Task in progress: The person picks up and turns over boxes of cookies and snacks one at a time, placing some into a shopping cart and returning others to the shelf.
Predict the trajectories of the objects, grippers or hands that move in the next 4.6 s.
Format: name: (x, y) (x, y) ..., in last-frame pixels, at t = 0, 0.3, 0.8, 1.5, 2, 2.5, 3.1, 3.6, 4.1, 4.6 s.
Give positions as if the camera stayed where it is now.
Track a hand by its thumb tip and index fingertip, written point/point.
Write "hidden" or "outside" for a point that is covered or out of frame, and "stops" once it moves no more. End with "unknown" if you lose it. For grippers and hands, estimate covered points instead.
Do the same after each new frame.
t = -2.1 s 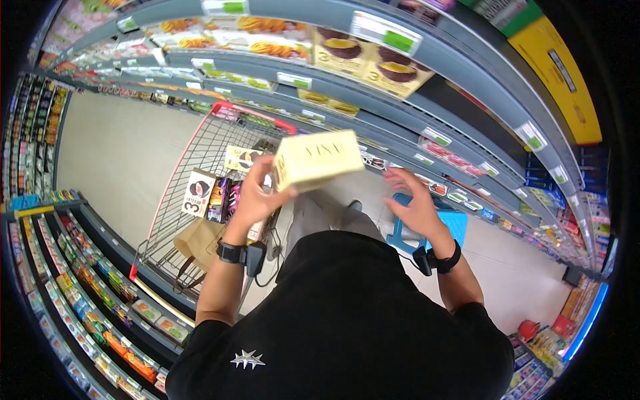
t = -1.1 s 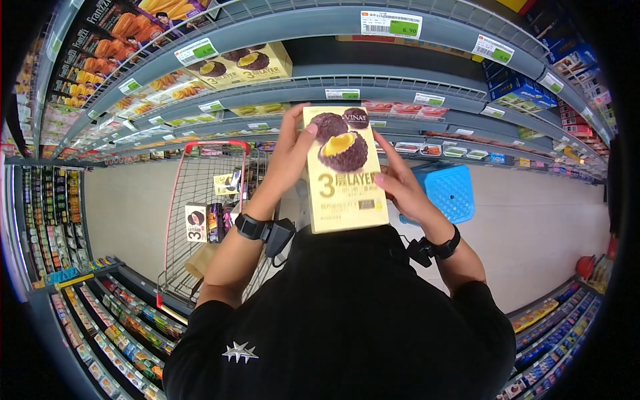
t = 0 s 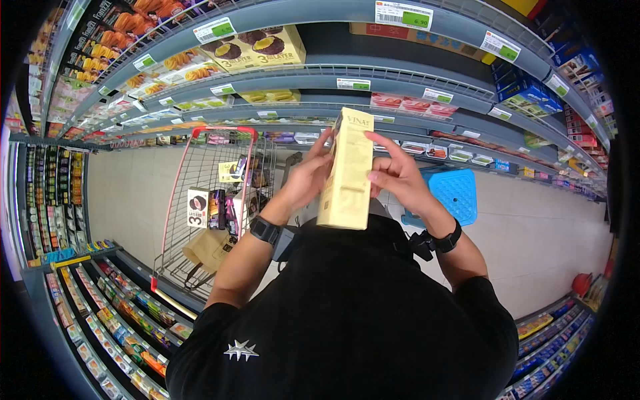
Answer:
pale yellow VINA 3 Layer box: (347, 168) (349, 170) (355, 147) (376, 155) (365, 60) (349, 42) (324, 43) (319, 46) stops
left hand: (328, 153)/(333, 132) (334, 154)/(341, 133) (323, 140)/(322, 120) (353, 155)/(359, 138) (339, 111)/(325, 72) (337, 91)/(309, 50) (315, 74)/(292, 51) (306, 76)/(285, 55) (257, 139)/(259, 130) (225, 215)/(224, 214)
right hand: (371, 174)/(368, 136) (368, 181)/(363, 136) (382, 152)/(381, 125) (395, 136)/(368, 138) (393, 104)/(402, 66) (369, 83)/(375, 48) (346, 65)/(355, 28) (339, 63)/(349, 27) (299, 125)/(292, 117) (237, 173)/(237, 172)

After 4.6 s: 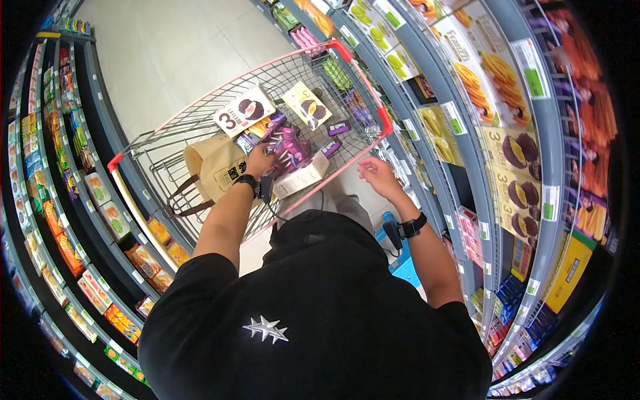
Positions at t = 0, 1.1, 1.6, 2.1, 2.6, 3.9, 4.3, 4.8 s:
pink and black Franzzi yogurt chocolate cookie box: (283, 150) (298, 152) (430, 246) (447, 254) (440, 234) (445, 267) (453, 289) (454, 297)
left hand: (275, 156)/(269, 147) (290, 171)/(284, 158) (414, 248)/(427, 232) (434, 243)/(452, 235) (426, 208)/(435, 200) (449, 237)/(450, 233) (466, 268)/(466, 265) (464, 283)/(464, 278)
right hand: (361, 171)/(358, 165) (424, 228)/(421, 221) (447, 278)/(455, 260) (461, 269)/(469, 253) (460, 255)/(467, 239) (449, 289)/(456, 279) (450, 304)/(457, 297) (452, 307)/(457, 301)

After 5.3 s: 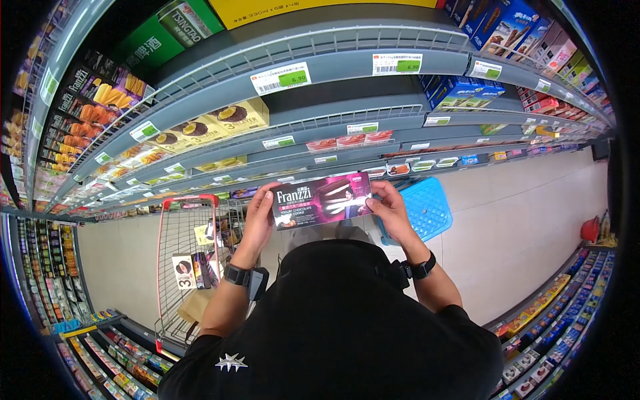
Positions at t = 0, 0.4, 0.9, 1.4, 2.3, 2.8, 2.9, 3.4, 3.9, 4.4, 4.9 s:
pink and black Franzzi yogurt chocolate cookie box: (322, 200) (328, 198) (317, 190) (326, 203) (315, 214) (342, 206) (341, 209) (356, 221) (367, 225) (370, 228) (363, 217)
left hand: (270, 191)/(281, 184) (277, 186)/(289, 180) (263, 191)/(274, 186) (266, 189)/(284, 194) (255, 192)/(294, 193) (294, 228)/(305, 232) (299, 238)/(310, 235) (332, 256)/(345, 247) (340, 265)/(358, 254) (343, 269)/(363, 258) (345, 226)/(347, 183)
right hand: (367, 202)/(368, 186) (374, 201)/(374, 186) (366, 206)/(366, 169) (366, 208)/(367, 177) (362, 231)/(356, 201) (381, 199)/(382, 159) (385, 186)/(382, 160) (367, 187)/(355, 190) (369, 187)/(355, 191) (369, 189)/(353, 193) (388, 168)/(384, 149)

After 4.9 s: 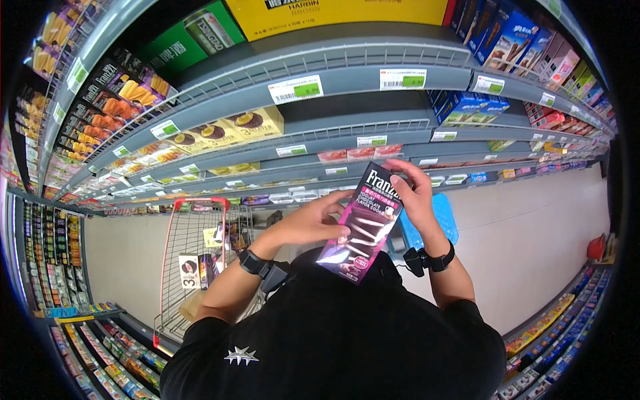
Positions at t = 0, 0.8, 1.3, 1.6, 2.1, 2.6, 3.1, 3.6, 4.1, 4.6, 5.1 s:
pink and black Franzzi yogurt chocolate cookie box: (366, 222) outside outside outside (370, 6) stops
purple and black Franzzi cheese chocolate cookie box: (204, 270) (204, 270) (204, 270) (204, 270) (204, 270) (204, 270) (212, 273) (206, 270) (194, 254) (223, 228) (217, 222)
left hand: (349, 230)/(353, 190) (341, 29)/outside (347, 21)/outside (349, 31)/outside (270, 151)/(275, 136) (210, 266)/(212, 262) (212, 284)/(222, 288) (209, 280)/(214, 283) (176, 268)/(172, 261) (194, 202)/(200, 195) (198, 207)/(205, 193)
right hand: (392, 177)/(389, 159) (409, 62)/(412, 6) (399, 37)/(402, 1) (394, 42)/(402, 3) (333, 153)/(320, 140) (247, 239)/(243, 235) (216, 238)/(217, 235) (220, 238)/(221, 235) (255, 230)/(251, 225) (233, 233)/(212, 199) (217, 232)/(208, 203)

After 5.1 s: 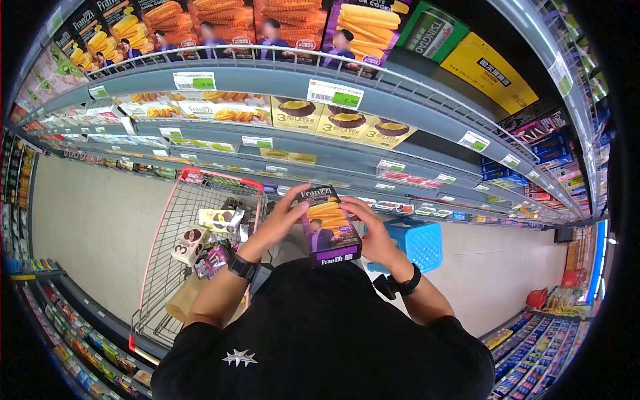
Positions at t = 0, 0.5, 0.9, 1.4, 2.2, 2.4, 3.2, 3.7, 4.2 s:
purple and black Franzzi cheese chocolate cookie box: (328, 226) (316, 209) (319, 223) (326, 227) (310, 226) (309, 228) (303, 222) (326, 226) (322, 224)
left hand: (308, 204)/(310, 186) (283, 216)/(290, 203) (290, 220)/(293, 200) (298, 224)/(302, 202) (256, 221)/(290, 207) (262, 226)/(294, 209) (254, 214)/(275, 206) (275, 244)/(290, 208) (273, 245)/(285, 213)
right hand: (339, 240)/(340, 206) (322, 228)/(323, 197) (325, 229)/(320, 202) (331, 236)/(330, 208) (338, 237)/(331, 210) (339, 239)/(331, 212) (353, 225)/(352, 192) (369, 196)/(364, 187) (362, 204)/(360, 186)

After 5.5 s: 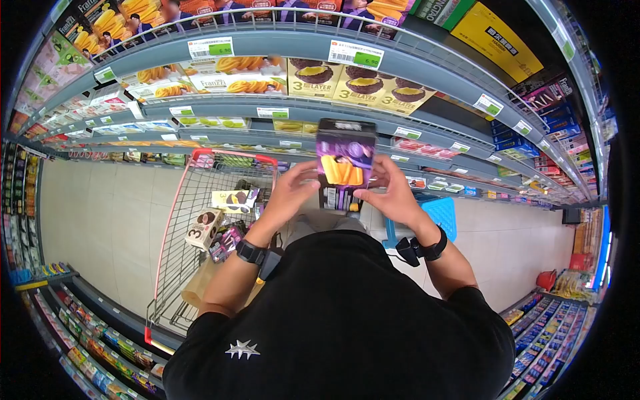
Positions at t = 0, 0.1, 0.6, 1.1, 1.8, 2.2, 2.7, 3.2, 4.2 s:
purple and black Franzzi cheese chocolate cookie box: (344, 163) (363, 165) (335, 176) (363, 176) (479, 115) (467, 19) (426, 5) (421, 3) outside
left hand: (315, 180)/(318, 162) (302, 169)/(312, 163) (323, 182)/(304, 135) (321, 183)/(320, 132) (462, 100)/(492, 65) (475, 54)/(477, 2) (417, 44)/outside (420, 48)/(424, 4) (244, 252)/(243, 250)
right hand: (357, 191)/(363, 165) (363, 187)/(370, 161) (365, 177)/(368, 142) (409, 191)/(407, 153) (506, 128)/(529, 99) (492, 56)/(502, 32) (468, 24)/(464, 8) (465, 23)/(460, 7) (337, 188)/(331, 185)

